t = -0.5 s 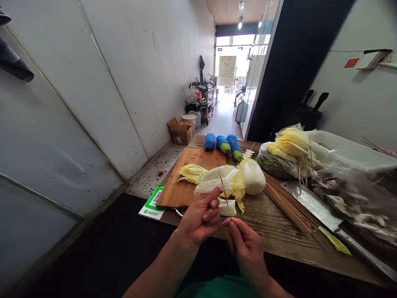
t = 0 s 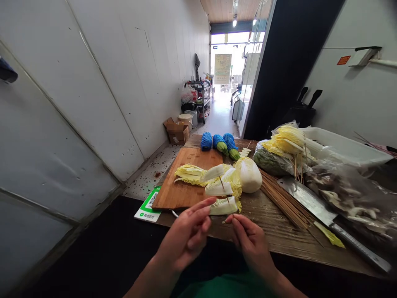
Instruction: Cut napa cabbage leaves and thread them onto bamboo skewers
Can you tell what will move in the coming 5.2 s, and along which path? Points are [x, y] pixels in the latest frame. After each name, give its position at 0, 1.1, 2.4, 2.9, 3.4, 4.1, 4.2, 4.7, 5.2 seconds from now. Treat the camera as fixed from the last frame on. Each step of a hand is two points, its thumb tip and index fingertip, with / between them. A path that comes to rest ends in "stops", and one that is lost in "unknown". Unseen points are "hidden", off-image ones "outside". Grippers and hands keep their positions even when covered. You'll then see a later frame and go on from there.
bamboo skewer with cabbage leaves: [224, 197] [216, 218] [225, 200] [226, 209] [226, 221] [224, 224] [222, 224] [234, 229] [230, 232]
left hand: [210, 206]/[217, 203] [207, 203]/[212, 193] unknown
right hand: [232, 219]/[226, 224] [244, 229]/[240, 243] [248, 218]/[240, 221] [249, 217]/[242, 229] [242, 221]/[239, 230] [242, 220]/[239, 230] [239, 221]/[234, 224] [242, 210]/[237, 216] [239, 213]/[235, 221]

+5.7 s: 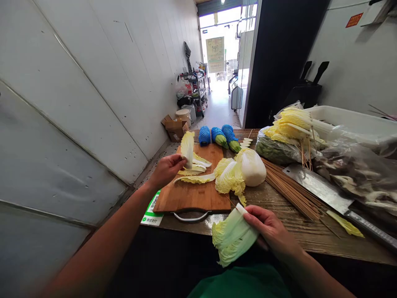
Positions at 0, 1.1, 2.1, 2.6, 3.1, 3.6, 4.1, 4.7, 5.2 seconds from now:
bamboo skewer with cabbage leaves: [235, 235] [233, 225] [234, 228] [235, 227] [236, 225] [236, 218] [240, 244] [240, 248] [243, 249]
narrow curved cabbage leaf: [187, 150] [188, 187] [195, 186] [199, 185] stops
long pale cabbage leaf: [197, 178] [197, 178] [197, 178] [197, 178] [209, 160] [206, 160] [205, 222] [210, 225] [210, 225]
left hand: [188, 164]/[190, 165] [199, 207]/[193, 189] [205, 173]/[208, 170] [206, 153]/[206, 152] [214, 151]/[210, 153] [201, 160]/[199, 157] [212, 209]/[216, 207] [218, 210]/[222, 211] [217, 211]/[222, 212]
right hand: [243, 215]/[238, 222] [242, 202]/[239, 210] [244, 204]/[240, 214] [245, 204]/[241, 214] [247, 203]/[243, 211] [243, 198]/[240, 206] [243, 214]/[236, 219] [242, 220]/[232, 221] [243, 222]/[234, 223]

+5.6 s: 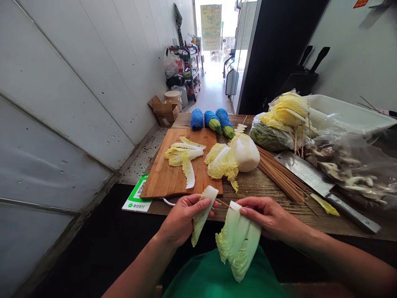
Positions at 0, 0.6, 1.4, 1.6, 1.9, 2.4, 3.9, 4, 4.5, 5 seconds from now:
bamboo skewer with cabbage leaves: [239, 238] [246, 245] [243, 253] [241, 251] [239, 239] [222, 201] [245, 135] [237, 136] [242, 141] [268, 133]
long pale cabbage leaf: [202, 214] [207, 219] [211, 225] [213, 226] [213, 222] [208, 190] [245, 117] [233, 122] [241, 127] [266, 117]
left hand: [212, 201]/[216, 202] [218, 207]/[222, 213] [222, 212]/[226, 221] [224, 213]/[227, 223] [221, 209]/[226, 210] [220, 194]/[223, 189] [174, 182]/[176, 176] [171, 182]/[172, 176] [171, 182]/[172, 177] [184, 192]/[186, 186]
right hand: [239, 211]/[230, 212] [244, 218]/[233, 218] [242, 222]/[231, 223] [240, 220]/[229, 219] [240, 216]/[229, 215] [234, 188]/[223, 181] [257, 148]/[251, 147] [258, 149]/[253, 148] [262, 150]/[258, 154] [275, 153]/[278, 145]

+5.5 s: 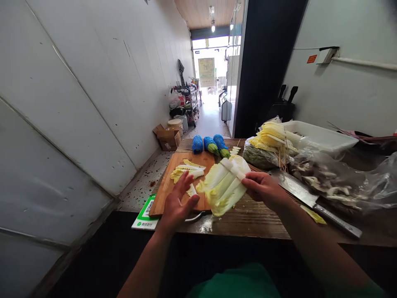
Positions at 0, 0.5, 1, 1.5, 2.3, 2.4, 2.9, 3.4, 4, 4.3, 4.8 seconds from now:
bamboo skewer with cabbage leaves: [225, 184] [218, 207] [222, 210] [224, 212] [223, 211] [224, 211] [225, 210] [224, 212] [227, 202] [224, 204] [221, 204]
narrow curved cabbage leaf: [191, 189] [191, 189] [190, 189] [193, 172] [196, 176] stops
long pale cabbage leaf: [213, 174] [207, 197] [212, 201] [213, 204] [212, 205] [213, 205] [214, 203] [213, 205] [218, 193] [214, 196] [210, 197]
small yellow cabbage leaf: hidden hidden hidden hidden [214, 172] [214, 172] [214, 172] [217, 170] [202, 174] [196, 193] [196, 200]
left hand: [197, 197]/[192, 177] [187, 203]/[188, 197] [196, 201]/[201, 200] [190, 167]/[192, 167] [201, 164]/[202, 164] [201, 167]/[202, 165] [200, 157]/[201, 157] [219, 169]/[217, 168] [212, 168]/[213, 166] [207, 183]/[209, 184] [206, 188]/[209, 183]
right hand: [241, 181]/[242, 188] [230, 194]/[233, 202] [234, 194]/[234, 200] [235, 197]/[236, 204] [235, 197]/[235, 206] [235, 196]/[235, 205] [236, 196]/[236, 205] [235, 198]/[233, 204] [239, 191]/[238, 198] [236, 192]/[235, 199] [233, 191]/[234, 199]

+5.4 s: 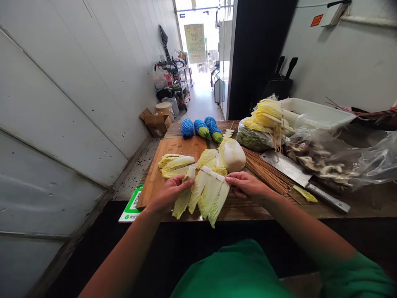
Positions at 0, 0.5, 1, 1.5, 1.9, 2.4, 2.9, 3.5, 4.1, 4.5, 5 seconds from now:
bamboo skewer with cabbage leaves: [210, 194] [210, 195] [214, 205] [217, 211] [215, 209] [211, 202] [217, 201] [222, 203] stops
narrow curved cabbage leaf: [175, 171] [175, 171] [185, 168] [192, 165] [184, 187] [181, 191] [193, 186] [192, 192] [194, 193] stops
long pale cabbage leaf: [197, 190] [197, 189] [201, 200] [203, 205] [201, 203] [198, 195] [203, 193] [208, 197] stops
small yellow cabbage leaf: [184, 194] [178, 187] [190, 174] [206, 158] stops
left hand: [195, 181]/[198, 179] [185, 173]/[188, 170] [193, 163]/[197, 156] [192, 172]/[193, 169] [194, 175]/[191, 175] [189, 174]/[187, 177] [195, 182]/[195, 169] [198, 180]/[198, 175] [199, 182]/[199, 177] stops
right hand: [225, 179]/[226, 186] [225, 181]/[225, 187] [228, 191]/[227, 196] [232, 194]/[228, 200] [229, 193]/[227, 199] [225, 188]/[223, 194] [228, 188]/[229, 194] [232, 188]/[232, 195] stops

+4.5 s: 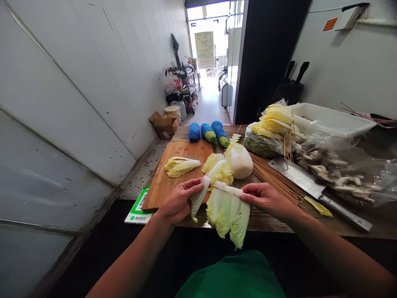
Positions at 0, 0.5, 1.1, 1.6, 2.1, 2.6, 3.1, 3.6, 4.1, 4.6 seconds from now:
bamboo skewer with cabbage leaves: [228, 211] [229, 212] [229, 215] [233, 212] [237, 241] [238, 238] [239, 238] [240, 239] [241, 238] [241, 242]
narrow curved cabbage leaf: [199, 199] [200, 199] [201, 199] [194, 195] [197, 227] [204, 237] [205, 234] stops
long pale cabbage leaf: [214, 204] [214, 206] [215, 206] [218, 201] [216, 236] [218, 228] [220, 228] [222, 230] [222, 229] [223, 235]
left hand: [204, 187]/[204, 182] [205, 188]/[204, 184] [208, 188]/[207, 183] [200, 182]/[200, 173] [201, 203]/[201, 195] [207, 216]/[210, 210] [208, 215]/[210, 211] [210, 215]/[212, 210] [209, 214]/[212, 209] [212, 217]/[215, 212]
right hand: [239, 197]/[238, 203] [239, 198]/[238, 204] [240, 199]/[241, 209] [242, 195]/[246, 207] [250, 223]/[242, 226] [247, 225]/[245, 233] [249, 226]/[247, 234] [251, 228]/[250, 236] [251, 227]/[251, 237] [253, 230]/[256, 243]

